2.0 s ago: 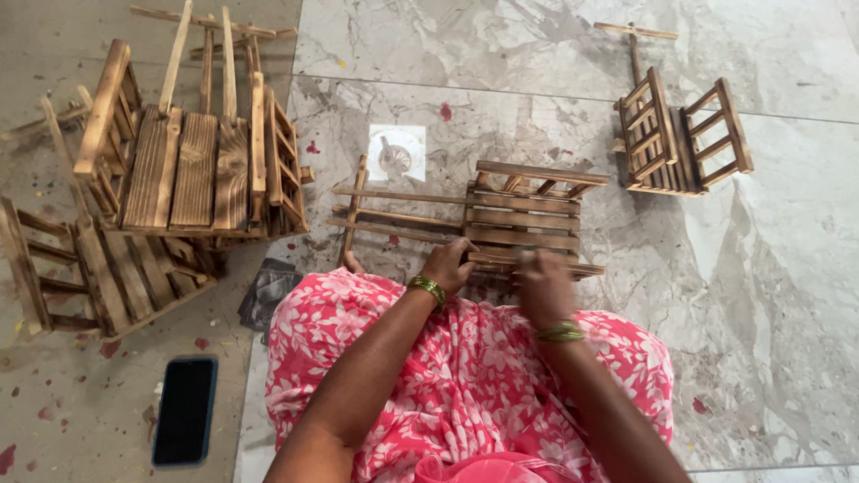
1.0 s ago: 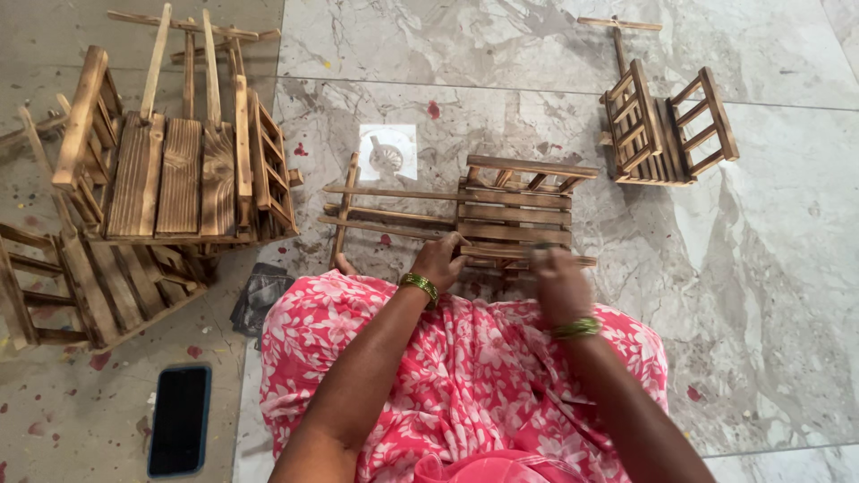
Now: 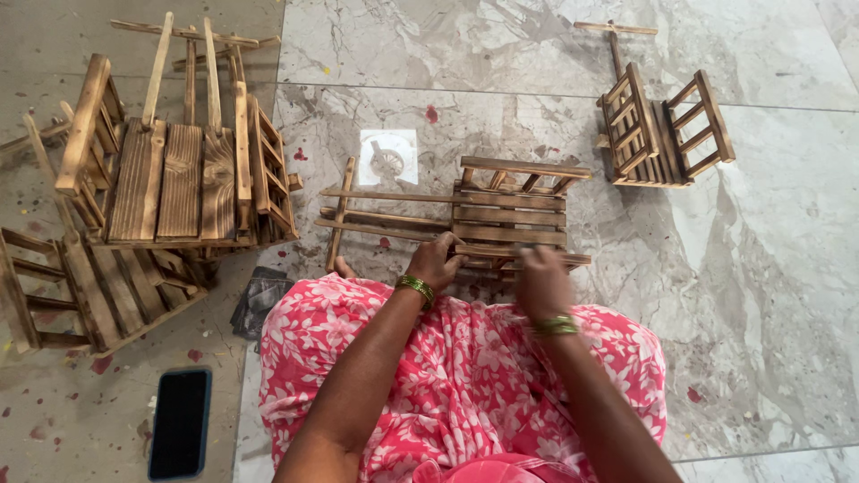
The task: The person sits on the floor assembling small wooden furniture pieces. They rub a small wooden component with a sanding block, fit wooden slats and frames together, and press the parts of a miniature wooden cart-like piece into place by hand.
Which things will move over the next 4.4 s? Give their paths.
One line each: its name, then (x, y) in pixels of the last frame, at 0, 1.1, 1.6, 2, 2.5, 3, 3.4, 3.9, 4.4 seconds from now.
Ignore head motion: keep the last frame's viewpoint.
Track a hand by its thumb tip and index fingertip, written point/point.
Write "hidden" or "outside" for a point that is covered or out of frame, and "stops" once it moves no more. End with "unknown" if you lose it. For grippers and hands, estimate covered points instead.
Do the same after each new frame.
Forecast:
small dark sanding block: (526, 251) (576, 248) (475, 243) (533, 244) (579, 246) (492, 238) (516, 241) (582, 242) (486, 257)
left hand: (466, 256)/(460, 245) (469, 254)/(459, 244) (461, 250)/(454, 238) (464, 251)/(453, 240) (463, 249)/(455, 237) (457, 249)/(449, 237) (460, 250)/(450, 238) (465, 249)/(455, 235) (470, 251)/(460, 226)
right hand: (527, 264)/(522, 254) (580, 265)/(567, 253) (483, 261)/(476, 245) (538, 261)/(525, 247) (586, 266)/(576, 248) (496, 260)/(484, 244) (511, 268)/(509, 242) (584, 255)/(582, 243) (496, 269)/(500, 259)

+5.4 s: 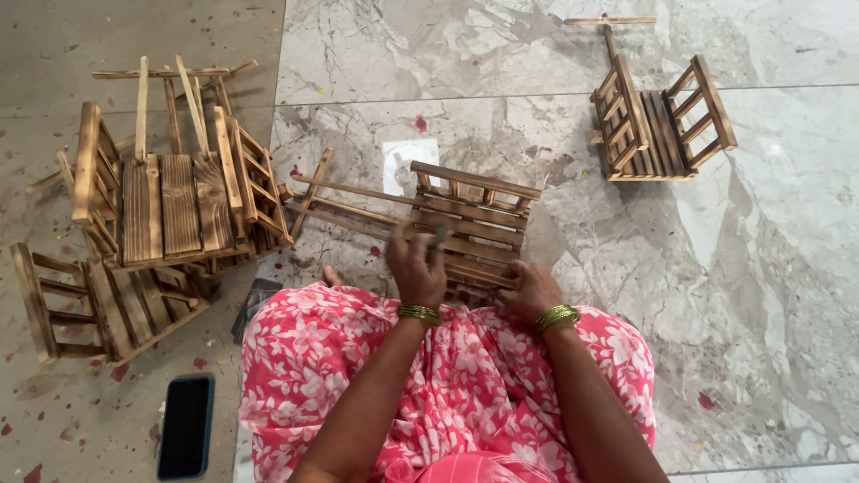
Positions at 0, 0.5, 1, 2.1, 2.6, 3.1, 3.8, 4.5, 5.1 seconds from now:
miniature wooden cart: (464, 225) (506, 224) (483, 211) (475, 214) stops
small dark sanding block: (436, 243) (456, 211) (444, 221) (466, 266) (483, 268) (485, 269) (468, 260) (477, 264) (442, 239)
left hand: (439, 244)/(429, 242) (461, 222)/(452, 207) (446, 222)/(447, 220) (463, 279)/(473, 259) (481, 272)/(471, 256) (490, 269)/(484, 259) (482, 258)/(475, 255) (483, 261)/(481, 258) (458, 235)/(454, 235)
right hand: (496, 290)/(502, 276) (534, 282)/(530, 268) (474, 283)/(465, 260) (476, 290)/(478, 255) (481, 299)/(482, 267) (488, 297)/(484, 268) (480, 299)/(472, 279) (479, 291)/(479, 274) (478, 295)/(482, 284)

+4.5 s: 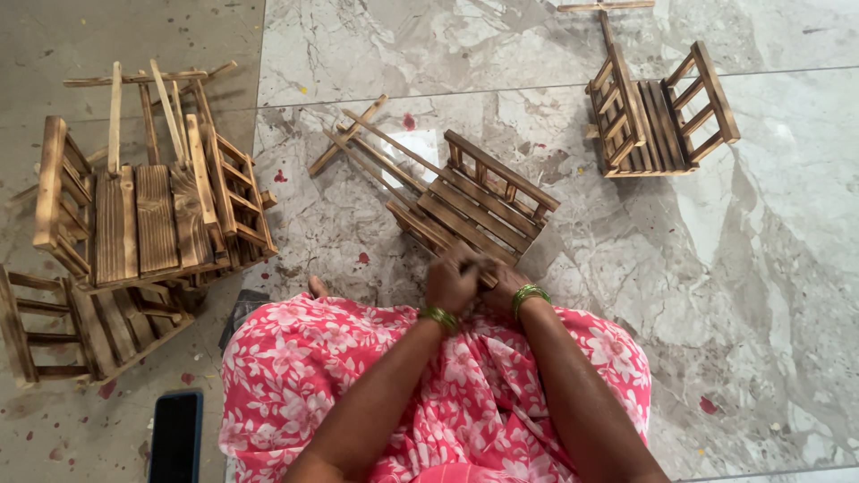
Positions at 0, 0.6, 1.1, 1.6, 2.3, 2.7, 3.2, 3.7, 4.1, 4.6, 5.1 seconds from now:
small dark sanding block: (472, 264) (436, 239) (448, 244) (436, 235) (454, 251) (427, 225) (427, 224) (429, 223) (483, 273) (490, 276) (477, 266)
left hand: (478, 261)/(477, 258) (453, 235)/(449, 235) (464, 237)/(453, 236) (448, 227)/(440, 227) (468, 244)/(456, 245) (437, 216)/(430, 216) (438, 214)/(430, 216) (438, 214)/(432, 214) (491, 262)/(482, 262) (500, 269)/(490, 267) (483, 255)/(472, 256)

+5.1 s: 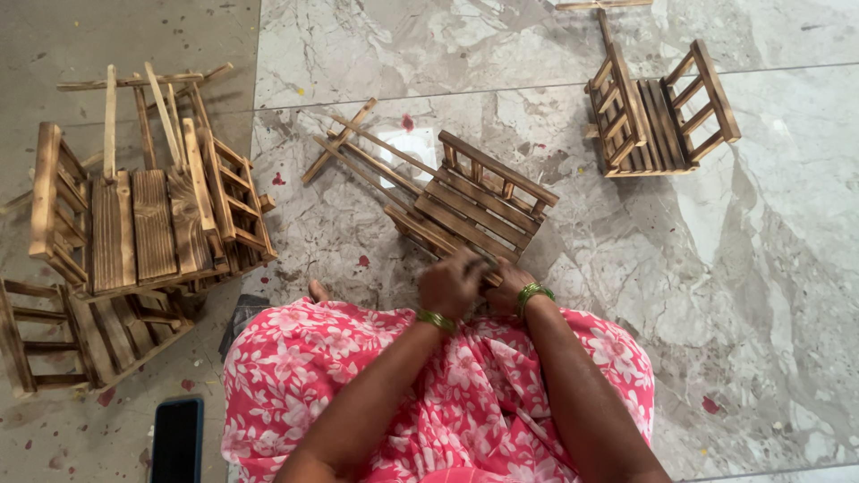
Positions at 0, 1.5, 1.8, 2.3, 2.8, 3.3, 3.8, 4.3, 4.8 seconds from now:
small dark sanding block: (476, 267) (423, 222) (496, 276) (491, 277) (464, 254) (447, 242) (435, 230) (429, 226) (423, 220)
left hand: (483, 256)/(472, 257) (432, 210)/(421, 210) (503, 269)/(493, 269) (496, 268)/(487, 267) (475, 248)/(463, 251) (461, 235)/(452, 241) (446, 220)/(443, 225) (438, 216)/(434, 220) (432, 210)/(426, 213)

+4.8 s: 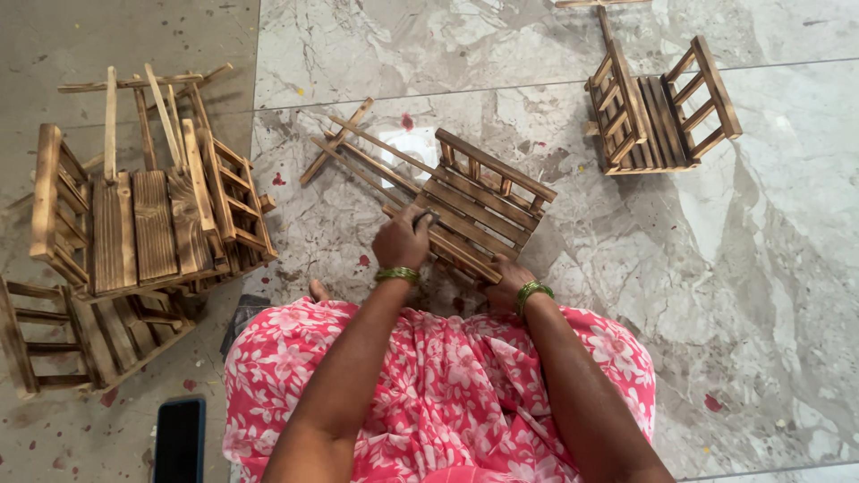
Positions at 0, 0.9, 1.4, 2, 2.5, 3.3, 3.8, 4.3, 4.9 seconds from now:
miniature wooden cart: (463, 207) (464, 206) (464, 206) (463, 206) (460, 220) (446, 228) (444, 223) (445, 222) (438, 227)
small dark sanding block: (424, 219) (473, 261) (486, 274) (481, 270) (455, 283) (424, 243) (407, 253) (482, 266) (490, 270)
left hand: (432, 209)/(427, 212) (480, 255)/(476, 255) (491, 266)/(489, 265) (487, 265)/(484, 262) (467, 285)/(467, 278) (420, 236)/(412, 237) (404, 250)/(397, 239) (483, 259)/(473, 259) (491, 269)/(486, 262)
right hand: (476, 289)/(480, 279) (480, 290)/(485, 279) (480, 293)/(483, 277) (586, 210)/(615, 188) (561, 200)/(567, 173) (482, 256)/(481, 257) (503, 246)/(506, 201) (476, 284)/(479, 261) (468, 285)/(466, 267)

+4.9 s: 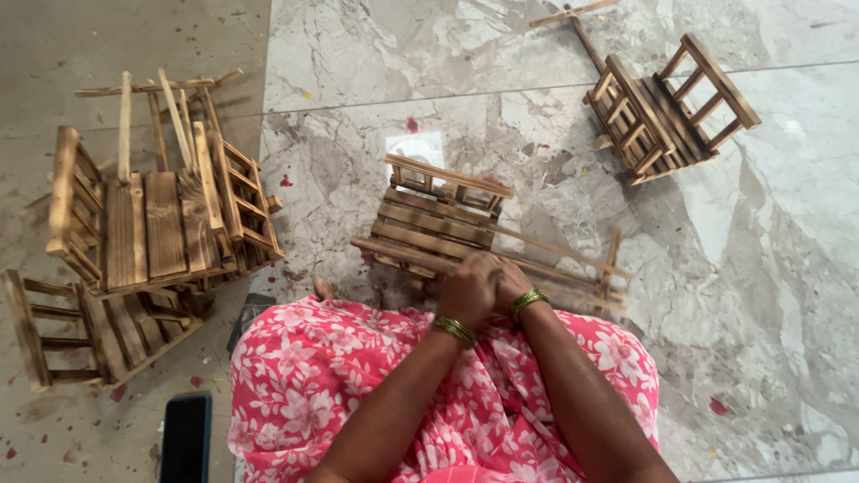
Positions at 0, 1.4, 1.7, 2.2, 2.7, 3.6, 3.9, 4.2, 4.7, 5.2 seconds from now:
small dark sanding block: (494, 272) (422, 258) (390, 229) (489, 276) (458, 262) (464, 254) (392, 221) (506, 260) (490, 259) (379, 214)
left hand: (495, 271)/(491, 264) (426, 260)/(428, 238) (389, 234)/(383, 223) (474, 290)/(479, 273) (442, 273)/(444, 259) (448, 264)/(451, 256) (394, 225)/(393, 215) (490, 262)/(489, 262) (473, 261)/(474, 255) (367, 221)/(371, 212)
right hand: (472, 287)/(471, 269) (471, 284)/(466, 268) (471, 285)/(469, 266) (477, 282)/(469, 263) (478, 285)/(468, 267) (479, 279)/(472, 261) (465, 268)/(472, 256) (475, 254)/(476, 245) (480, 266)/(484, 254) (465, 269)/(483, 248)

